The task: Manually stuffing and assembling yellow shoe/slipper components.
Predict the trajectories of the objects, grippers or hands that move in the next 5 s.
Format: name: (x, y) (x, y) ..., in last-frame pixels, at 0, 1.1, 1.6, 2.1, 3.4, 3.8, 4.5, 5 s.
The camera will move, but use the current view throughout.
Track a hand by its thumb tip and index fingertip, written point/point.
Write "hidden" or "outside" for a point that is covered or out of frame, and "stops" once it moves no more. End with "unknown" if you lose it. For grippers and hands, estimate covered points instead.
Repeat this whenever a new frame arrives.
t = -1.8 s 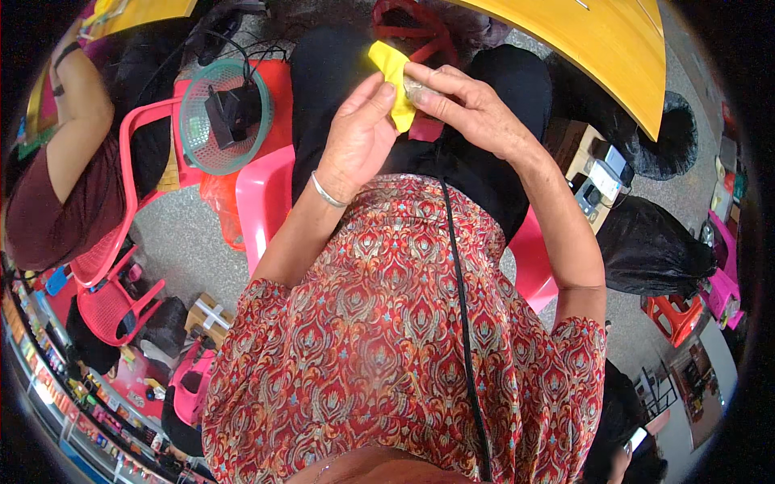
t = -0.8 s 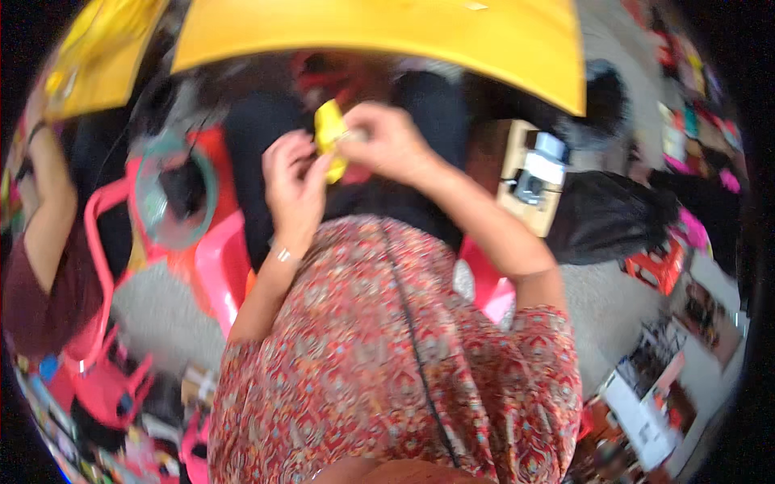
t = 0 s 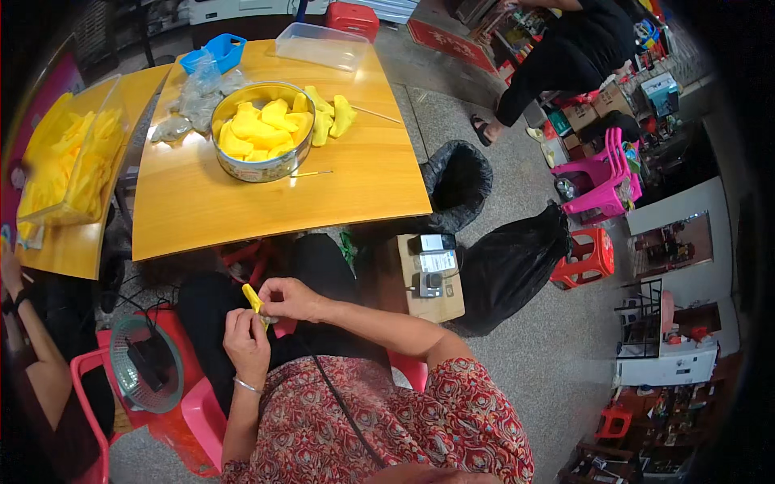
yellow fabric shoe piece: (254, 300) (256, 309) (267, 314) (254, 314) (259, 311) (261, 302) (263, 316) (252, 322)
small clear bag of gray filler: (269, 317) (277, 315) (274, 310) (270, 306) (274, 299) (274, 289) (271, 295) (264, 315)
left hand: (255, 318)/(254, 314) (247, 309)/(247, 291) (268, 312)/(268, 297) (254, 314)/(252, 299) (274, 317)/(274, 302) (270, 308)/(270, 290) (254, 313)/(255, 305) (241, 315)/(246, 314)
right hand: (263, 310)/(264, 303) (264, 308)/(264, 305) (269, 299)/(273, 293) (268, 313)/(264, 303) (274, 306)/(264, 298) (273, 298)/(263, 287) (269, 308)/(266, 291) (270, 324)/(254, 314)

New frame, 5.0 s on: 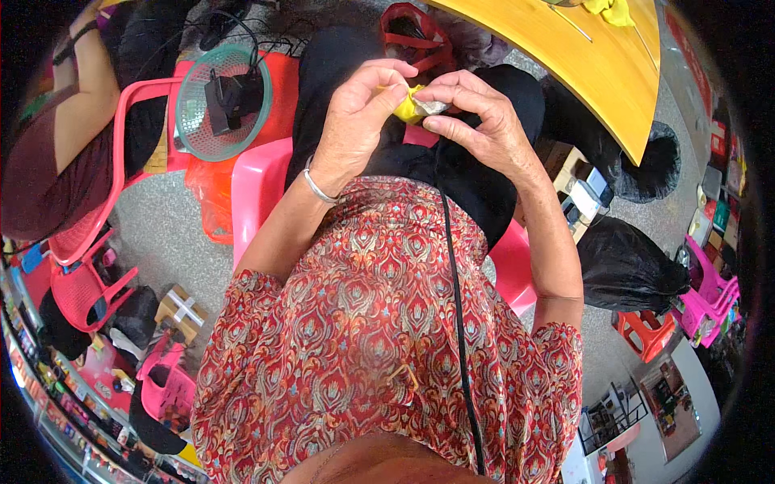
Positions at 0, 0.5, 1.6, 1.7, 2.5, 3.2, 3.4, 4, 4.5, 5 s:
yellow fabric shoe piece: (408, 105) (405, 111) (408, 90) (409, 91) (409, 83) (423, 85) (435, 85) (414, 74) (423, 82) (424, 90)
small clear bag of gray filler: (431, 106) (428, 111) (426, 101) (426, 103) (430, 105) (445, 97) (444, 101) (426, 90) (432, 99) (413, 100)
left hand: (401, 88)/(407, 91) (408, 85)/(413, 70) (394, 97)/(384, 79) (410, 101)/(405, 90) (408, 98)/(405, 92) (418, 107)/(417, 101) (430, 97)/(422, 69) (420, 90)/(413, 69) (427, 86)/(431, 70) (428, 99)/(432, 76)
right hand: (430, 122)/(420, 98) (436, 115)/(419, 97) (434, 104)/(421, 83) (432, 107)/(420, 86) (429, 111)/(419, 88) (434, 99)/(437, 91) (449, 88)/(449, 83) (433, 101)/(430, 77) (438, 99)/(434, 79) (438, 102)/(427, 89)

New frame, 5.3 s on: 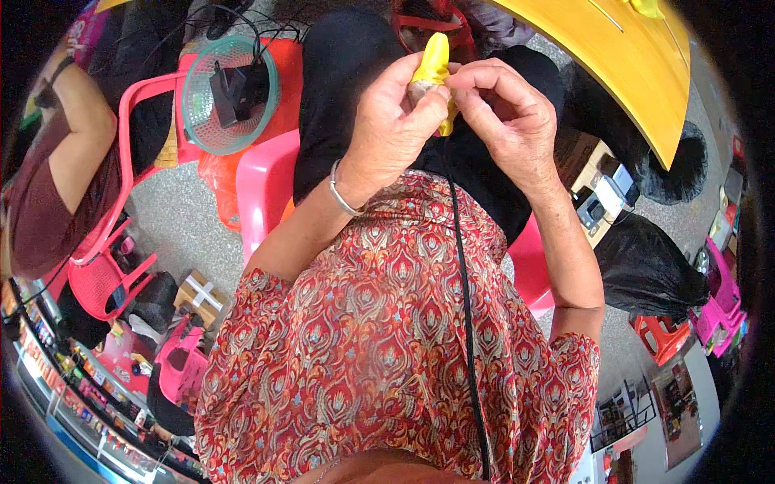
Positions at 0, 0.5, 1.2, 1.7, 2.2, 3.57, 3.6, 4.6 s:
yellow fabric shoe piece: (435, 73) (435, 67) (426, 91) (427, 92) (444, 68) (451, 66) (451, 66) (450, 74)
small clear bag of gray filler: (420, 92) (422, 77) (446, 95) (450, 99) (461, 86) (474, 81) (474, 80) (468, 81)
left hand: (449, 91)/(446, 60) (443, 69)/(443, 45) (422, 69)/(441, 59) (422, 65)/(434, 53) (438, 94)/(431, 85) (449, 95)/(447, 92) (449, 94)/(447, 91) (440, 74)/(451, 53)
right hand: (458, 92)/(451, 83) (455, 89)/(453, 61) (456, 89)/(447, 68) (441, 102)/(435, 79) (451, 89)/(451, 69) (459, 82)/(464, 67) (460, 82)/(465, 66) (474, 84)/(477, 70)

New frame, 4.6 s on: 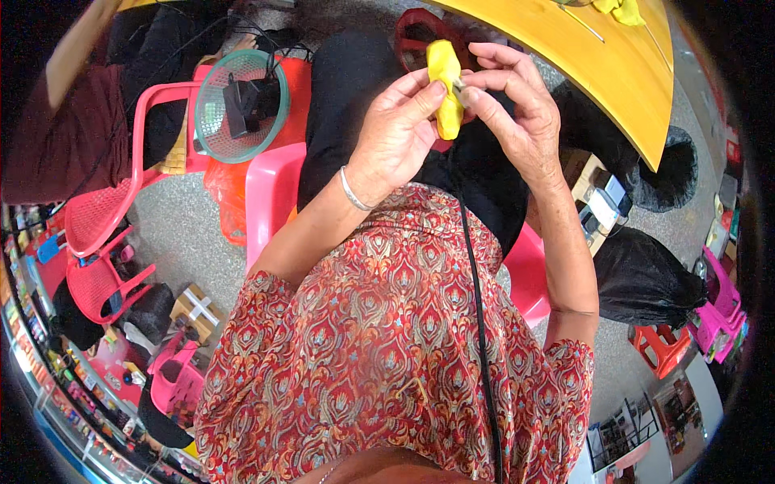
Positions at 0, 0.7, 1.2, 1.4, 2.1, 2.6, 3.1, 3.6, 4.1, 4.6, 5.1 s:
yellow fabric shoe piece: (446, 87) (424, 89) (438, 90) (448, 88) (440, 94) (434, 93) (432, 101) (438, 113) (440, 110) (437, 111) (419, 112)
small clear bag of gray filler: (461, 93) (441, 81) (453, 80) (457, 90) hidden hidden (450, 99) (462, 124) (452, 116) (448, 103) (426, 104)
left hand: (437, 87)/(447, 69) (435, 96)/(441, 67) (418, 89)/(425, 74) (423, 88)/(427, 77) (427, 83)/(430, 80) (425, 90)/(433, 71) (419, 82)/(440, 74) (447, 126)/(455, 93) (446, 112)/(451, 91) (430, 104)/(454, 98) (428, 107)/(440, 102)
right hand: (467, 95)/(470, 82) (437, 121)/(437, 86) (453, 106)/(449, 89) (458, 106)/(454, 85) (453, 110)/(455, 83) (455, 101)/(451, 78) (456, 104)/(443, 84) (460, 105)/(452, 85) (453, 99)/(447, 89) (462, 106)/(447, 85) (446, 105)/(438, 93)

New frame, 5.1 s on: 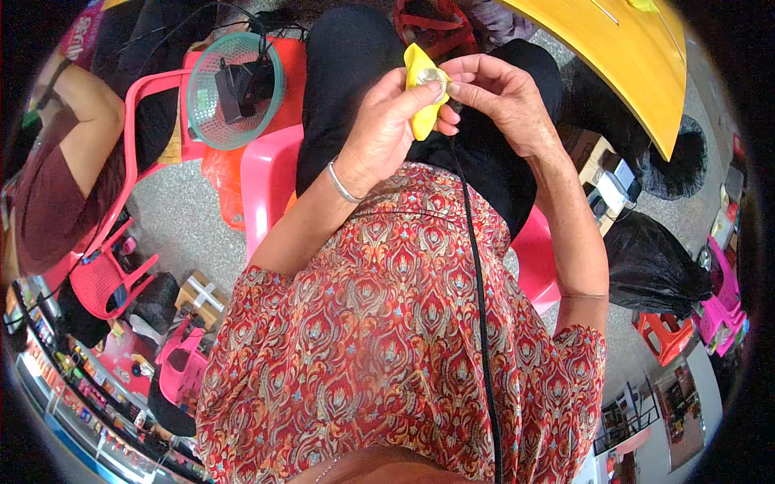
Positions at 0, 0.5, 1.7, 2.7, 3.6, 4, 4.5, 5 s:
yellow fabric shoe piece: (424, 90) (427, 76) (435, 64) (454, 66) (438, 60) (447, 70) (455, 80) (455, 74)
small clear bag of gray filler: (431, 81) (427, 82) (438, 74) (465, 61) (461, 63) (469, 72) hidden hidden
left hand: (433, 84)/(446, 79) (442, 86)/(437, 64) (446, 73)/(432, 57) (431, 52)/(450, 44) (451, 77)/(448, 41) (460, 91)/(453, 50) (470, 95)/(456, 52) (484, 99)/(485, 80)
right hand: (453, 83)/(444, 70) (453, 85)/(448, 74) (464, 79)/(460, 68) (479, 63)/(473, 51) (468, 68)/(464, 41) (468, 73)/(458, 44) (474, 82)/(455, 62) (473, 70)/(466, 59)

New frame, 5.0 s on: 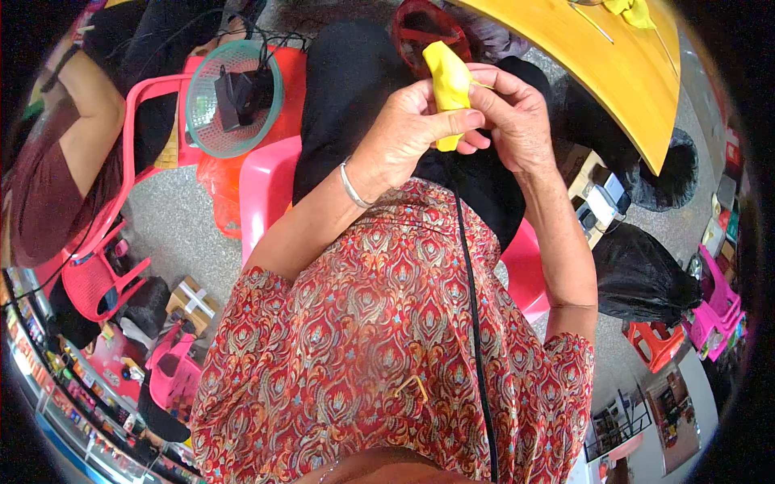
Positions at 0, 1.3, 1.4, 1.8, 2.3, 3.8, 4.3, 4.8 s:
yellow fabric shoe piece: (449, 92) (419, 96) (416, 90) (422, 96) (414, 90) (431, 108) (434, 113) (431, 106)
thin yellow stick tool: (592, 24) (579, 23) (562, 31) (507, 70) (469, 97) (450, 114) (451, 121) (446, 107)
left hand: (477, 117)/(478, 98) (419, 89)/(452, 73) (413, 89)/(443, 69) (417, 86)/(447, 72) (390, 66)/(439, 62) (447, 118)/(462, 85) (443, 113)/(466, 89) (429, 90)/(457, 80)
right hand: (467, 88)/(460, 78) (586, 44)/(588, 45) (567, 52)/(559, 51) (522, 90)/(498, 53) (489, 115)/(466, 89) (467, 136)/(460, 112) (462, 142)/(459, 122) (456, 125)/(454, 111)

